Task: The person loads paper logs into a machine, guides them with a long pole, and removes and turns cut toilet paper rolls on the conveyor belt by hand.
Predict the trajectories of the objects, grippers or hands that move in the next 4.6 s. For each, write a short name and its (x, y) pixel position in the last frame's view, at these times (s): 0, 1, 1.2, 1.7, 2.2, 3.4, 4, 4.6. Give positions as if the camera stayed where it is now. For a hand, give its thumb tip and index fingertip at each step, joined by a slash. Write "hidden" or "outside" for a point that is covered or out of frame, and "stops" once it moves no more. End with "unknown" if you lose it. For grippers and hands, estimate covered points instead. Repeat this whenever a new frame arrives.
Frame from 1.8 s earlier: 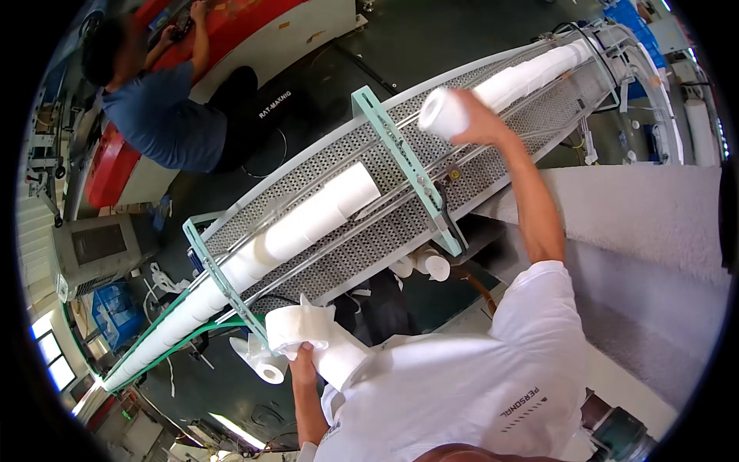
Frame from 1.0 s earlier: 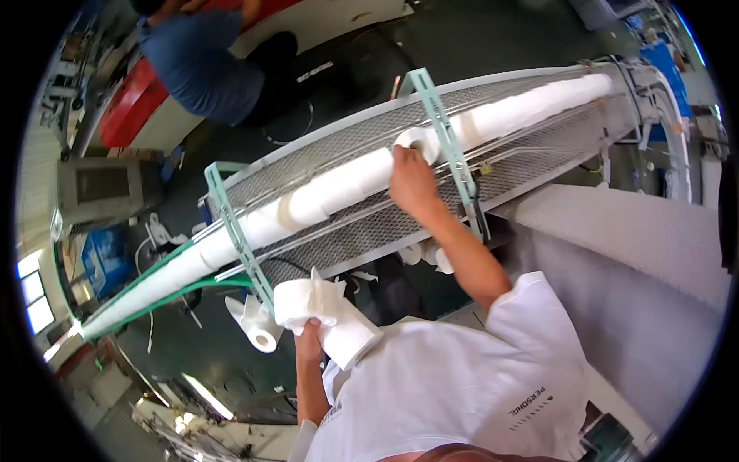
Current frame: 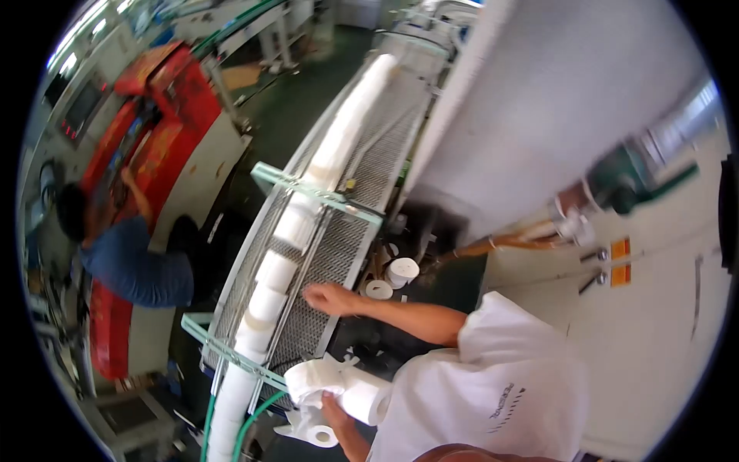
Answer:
short ragged toilet paper roll: (314, 379) (573, 239) (574, 189) (536, 107) (491, 61) (451, 42) (449, 29) (460, 41)
white toilet paper roll with loose end: (367, 397) (577, 258) (580, 205) (549, 117) (507, 67) (467, 41) (467, 32) (474, 38)
toilet paper roll with long tail: hidden hidden hidden hidden hidden outside (432, 2) (436, 27)
left hand: (327, 393)/(326, 381) (573, 245)/(571, 237) (576, 196)/(571, 187) (541, 113)/(535, 107) (496, 63)/(490, 62) (456, 41)/(448, 44) (456, 30)/(452, 31) (466, 40)/(461, 42)
right hand: (312, 300)/(313, 299) (526, 266)/(521, 266) (538, 220)/(535, 221) (502, 102)/(497, 100) (460, 37)/(457, 31) outside outside (438, 33)/(432, 32)

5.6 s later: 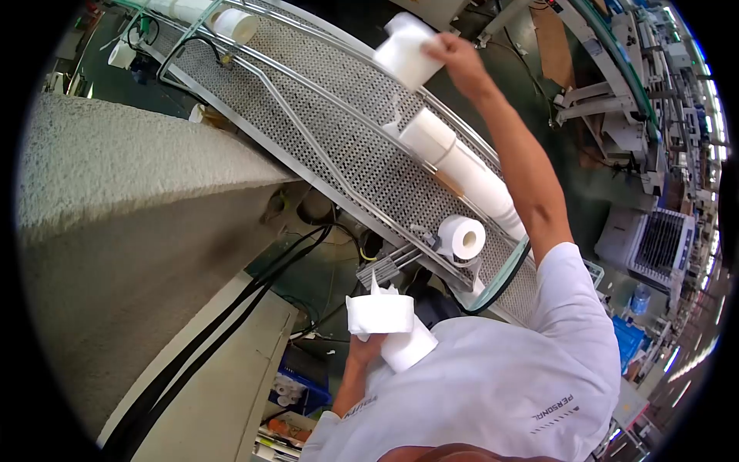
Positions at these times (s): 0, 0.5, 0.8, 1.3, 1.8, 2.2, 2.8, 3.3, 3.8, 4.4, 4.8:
short ragged toilet paper roll: (380, 313) (397, 297) (409, 297) (410, 287) (426, 295) (458, 326) (476, 315) (481, 315) (356, 318) (411, 334) (514, 387)
white toilet paper roll with loose end: (409, 345) (410, 340) (420, 341) (422, 333) (427, 341) (458, 362) (468, 357) (463, 358) (382, 340) (418, 365) (475, 400)
white toilet paper roll: (408, 53) (511, 204) (527, 226) (552, 279) (557, 264) (528, 238) (528, 238) (528, 238) hidden hidden hidden
left hand: (386, 325)/(384, 310) (397, 316)/(397, 295) (408, 315)/(410, 297) (413, 307)/(415, 288) (423, 316)/(423, 293) (454, 345)/(456, 329) (472, 334)/(471, 320) (470, 337)/(474, 317) (361, 324)/(357, 311) (417, 346)/(420, 327) (493, 388)/(494, 372)
right hand: (428, 50)/(425, 49) (526, 215)/(530, 190) (542, 225)/(537, 214) (581, 249)/(557, 253) (575, 265)/(563, 263) (544, 254)/(542, 250) (547, 287)/(545, 278) (509, 279)/(512, 262) (280, 59)/(270, 50) (424, 298)/(413, 278) (527, 410)/(530, 390)

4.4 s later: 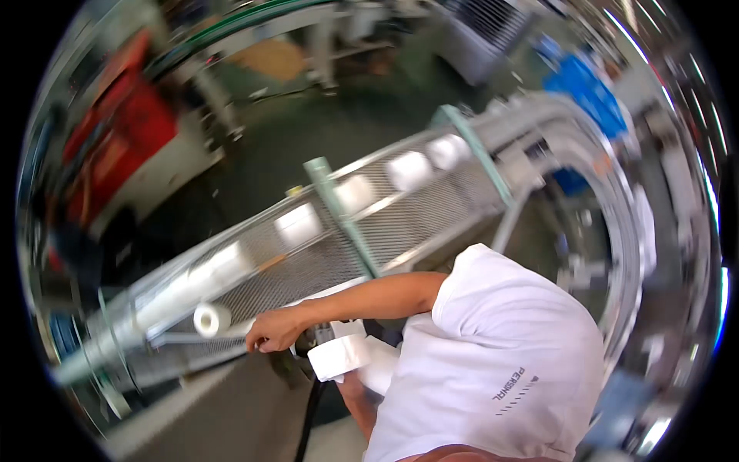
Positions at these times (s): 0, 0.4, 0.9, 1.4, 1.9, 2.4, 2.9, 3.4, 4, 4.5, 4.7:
short ragged toilet paper roll: (338, 356) (485, 281) (586, 235) (578, 277) hidden hidden hidden hidden hidden hidden hidden
white toilet paper roll with loose end: (379, 365) (485, 322) (546, 279) (575, 244) (624, 239) (642, 218) (657, 214) (659, 209) (646, 187) (632, 156) (634, 155)
torn white paper scrap: hidden (458, 306) (542, 240) (576, 212) (625, 213) (642, 201) (660, 206) hidden hidden hidden hidden
left hand: (352, 358)/(342, 344) (474, 302)/(462, 290) (555, 256)/(540, 247) (582, 226)/(575, 223) (629, 223)/(622, 220) (645, 210)/(641, 209) (662, 213)/(656, 202) (665, 203)/(660, 197) (646, 183)/(638, 185) (631, 153)/(634, 157) (633, 151)/(636, 155)
right hand: (268, 344)/(254, 342) (518, 281)/(499, 265) (592, 243)/(585, 234) (585, 277)/(577, 277) (681, 223)/(677, 220) (646, 224)/(642, 219) (659, 215)/(657, 214) (660, 214)/(655, 209) (651, 192)/(649, 187) (642, 172)/(644, 171) (628, 178)/(632, 174)

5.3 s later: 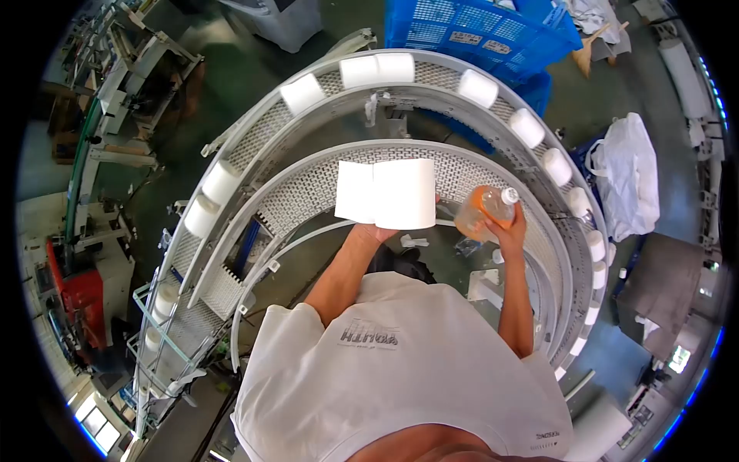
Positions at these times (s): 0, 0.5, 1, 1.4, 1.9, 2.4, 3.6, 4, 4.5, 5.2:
white toilet paper roll with loose end: (402, 193) (486, 170) (488, 156) (490, 154) (502, 151) (503, 162) (556, 170) (578, 187) (590, 211) (626, 222)
plastic bottle with orange label: (485, 211) (518, 239) (533, 206) (536, 206) (530, 235) (520, 243) (521, 198) stops
left hand: (388, 172)/(422, 173) (464, 156)/(467, 134) (489, 157)/(465, 123) (493, 156)/(470, 123) (478, 138)/(472, 120) (476, 144)/(479, 136) (520, 136)/(521, 139) (536, 157)/(516, 134) (534, 158)/(536, 153) (619, 187)/(612, 189)
right hand: (484, 219)/(503, 197) (516, 245)/(538, 193) (530, 209)/(547, 164) (533, 213)/(547, 167) (529, 243)/(547, 199) (526, 256)/(549, 211) (558, 232)/(594, 189) (561, 198)/(586, 170) (589, 210)/(592, 183) (591, 286)/(589, 274)

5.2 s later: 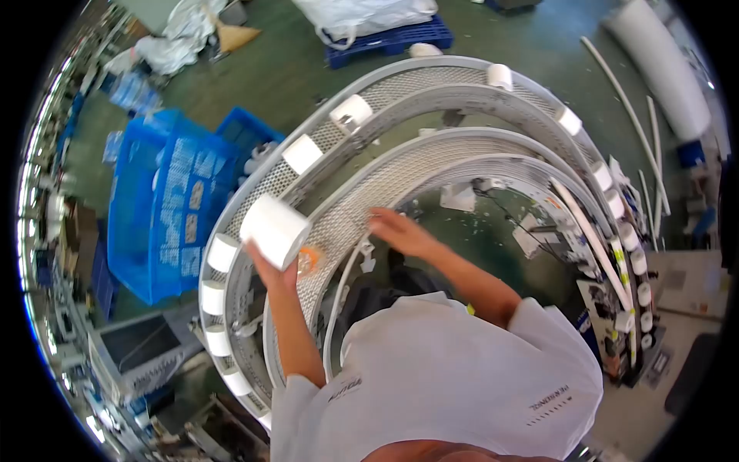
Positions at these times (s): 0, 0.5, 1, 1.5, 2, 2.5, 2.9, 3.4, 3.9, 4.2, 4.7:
white toilet paper roll with loose end: (275, 231) (307, 108) (315, 137) (391, 84) (339, 86) (282, 151) (263, 167) (322, 164) hidden hidden hidden
left hand: (244, 239)/(260, 217) (316, 105)/(298, 96) (321, 150)/(307, 119) (389, 98)/(377, 68) (338, 94)/(309, 82) (290, 144)/(262, 159) (278, 167)/(265, 169) (420, 276)/(417, 271) (372, 335)/(368, 331) (425, 312)/(422, 309) (412, 308)/(405, 307)
right hand: (376, 229)/(371, 213) (468, 325)/(465, 322) (458, 334)/(453, 334) (444, 348)/(443, 348) (452, 329)/(450, 329) (470, 296)/(468, 297) (471, 303)/(470, 301) (469, 321)/(469, 316) (472, 354)/(464, 354) (484, 352)/(471, 352) (486, 273)/(483, 274)

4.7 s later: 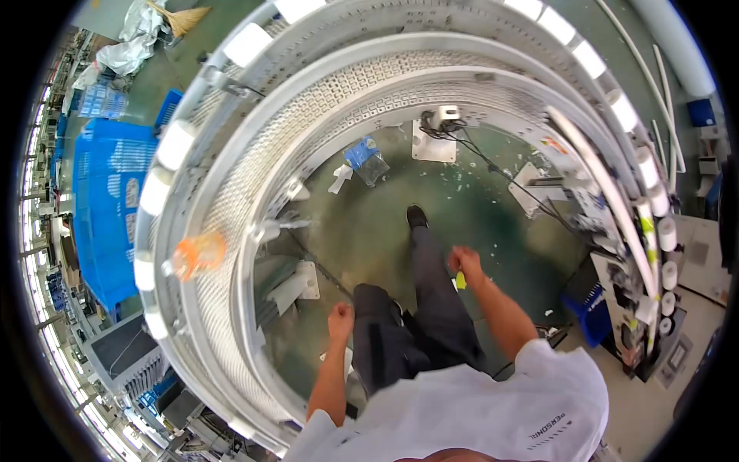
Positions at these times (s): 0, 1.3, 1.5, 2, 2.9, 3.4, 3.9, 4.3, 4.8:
white toilet paper roll: hidden (456, 228) (479, 313) (556, 431) (557, 461) outside outside outside outside
left hand: (350, 305)/(343, 303) (403, 261)/(392, 249) (451, 310)/(438, 279) (545, 451)/(545, 434) outside outside outside outside outside
right hand: (454, 250)/(451, 252) (450, 234)/(453, 224) (474, 314)/(483, 289) (616, 457)/(634, 437) (611, 443)/(619, 425) unknown

